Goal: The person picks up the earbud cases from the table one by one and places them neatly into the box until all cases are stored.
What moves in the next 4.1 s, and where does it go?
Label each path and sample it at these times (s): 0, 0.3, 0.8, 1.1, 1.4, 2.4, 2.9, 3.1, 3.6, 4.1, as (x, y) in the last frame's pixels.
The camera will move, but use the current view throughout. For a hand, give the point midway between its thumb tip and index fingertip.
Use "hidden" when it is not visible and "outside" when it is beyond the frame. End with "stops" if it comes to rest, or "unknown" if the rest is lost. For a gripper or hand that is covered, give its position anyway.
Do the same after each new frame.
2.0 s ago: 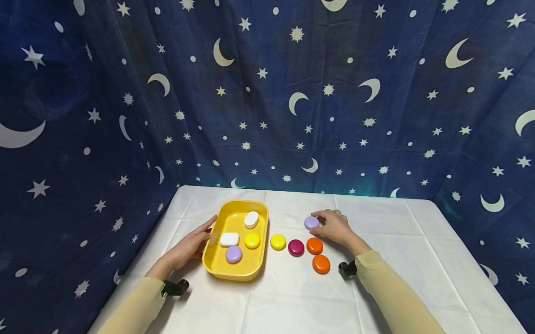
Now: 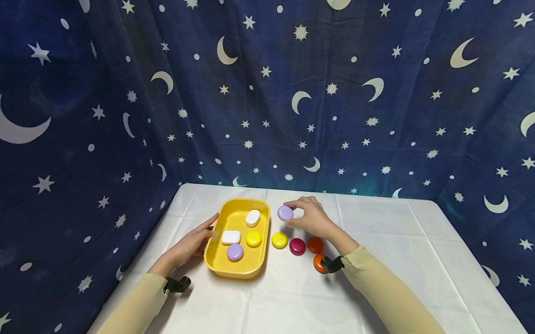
round lavender earbud case: (285, 213) (270, 219) (253, 238) (251, 245) (252, 258) stops
right hand: (287, 215) (271, 222) (254, 242) (252, 246) (253, 237) (283, 223) (302, 232) (308, 239) (319, 254) (325, 264)

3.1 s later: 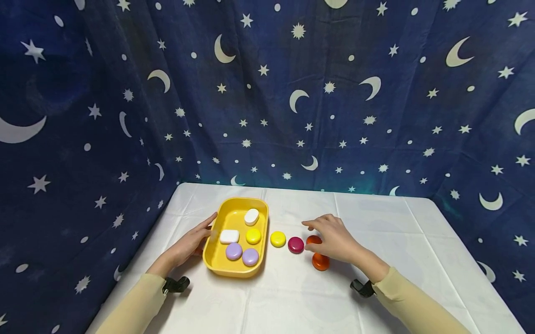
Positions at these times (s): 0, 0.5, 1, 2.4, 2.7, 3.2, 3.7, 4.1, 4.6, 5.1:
round orange earbud case: (321, 262) (321, 262) (321, 262) (321, 261) (321, 261) (320, 251) (299, 231) (279, 219) (259, 213) (250, 216)
right hand: (306, 237) (317, 252) (323, 262) (323, 265) (324, 265) (322, 254) (300, 234) (280, 221) (261, 214) (250, 218)

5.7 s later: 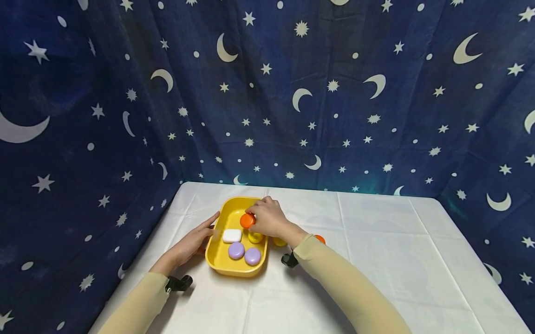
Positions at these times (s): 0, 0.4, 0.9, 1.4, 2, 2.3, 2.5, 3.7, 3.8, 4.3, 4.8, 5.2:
round orange earbud case: (318, 240) (318, 240) (318, 240) (318, 240) (318, 240) (318, 240) (318, 240) (317, 243) (317, 244) (317, 243) (315, 234) (300, 222)
right hand: (249, 222) (251, 219) (262, 214) (279, 212) (304, 217) (312, 222) (316, 227) (319, 246) (319, 246) (319, 246) (316, 237) (301, 225)

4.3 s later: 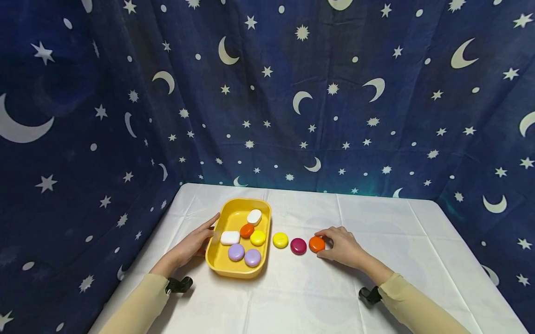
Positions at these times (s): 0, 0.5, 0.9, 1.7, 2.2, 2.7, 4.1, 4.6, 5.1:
round orange earbud case: (317, 244) (315, 235) (300, 223) (262, 222) (252, 229) (249, 232) (248, 245) stops
right hand: (318, 248) (316, 238) (301, 226) (263, 226) (252, 231) (250, 234) (277, 220) (291, 219) (297, 232)

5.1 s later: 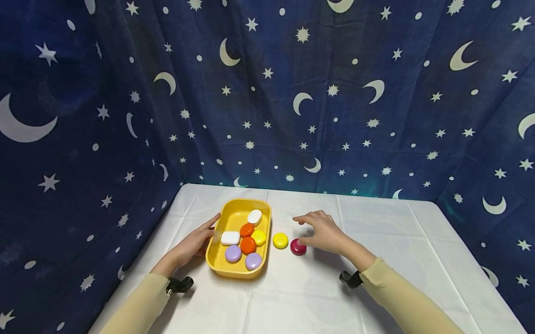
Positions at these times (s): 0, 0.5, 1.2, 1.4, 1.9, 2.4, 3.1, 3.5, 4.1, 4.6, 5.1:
round magenta earbud case: (298, 247) (298, 247) (299, 247) (299, 247) (299, 246) (299, 246) (298, 245) (298, 240) (280, 216) (260, 212) (245, 219)
right hand: (297, 232) (301, 244) (300, 249) (300, 249) (299, 250) (299, 250) (299, 250) (298, 243) (282, 218) (261, 214) (246, 221)

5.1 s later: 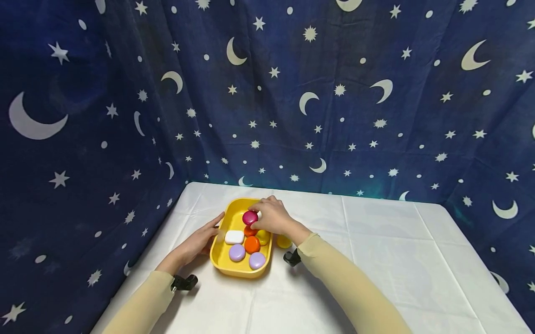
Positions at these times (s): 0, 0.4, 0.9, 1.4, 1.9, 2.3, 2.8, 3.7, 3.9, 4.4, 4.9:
round yellow earbud case: (284, 241) (284, 241) (284, 241) (284, 241) (284, 241) (284, 241) (284, 241) (284, 240) (284, 240) (286, 240) (291, 225)
right hand: (250, 220) (252, 216) (262, 211) (275, 209) (290, 216) (291, 226) (289, 238) (286, 243) (286, 243) (287, 243) (292, 227)

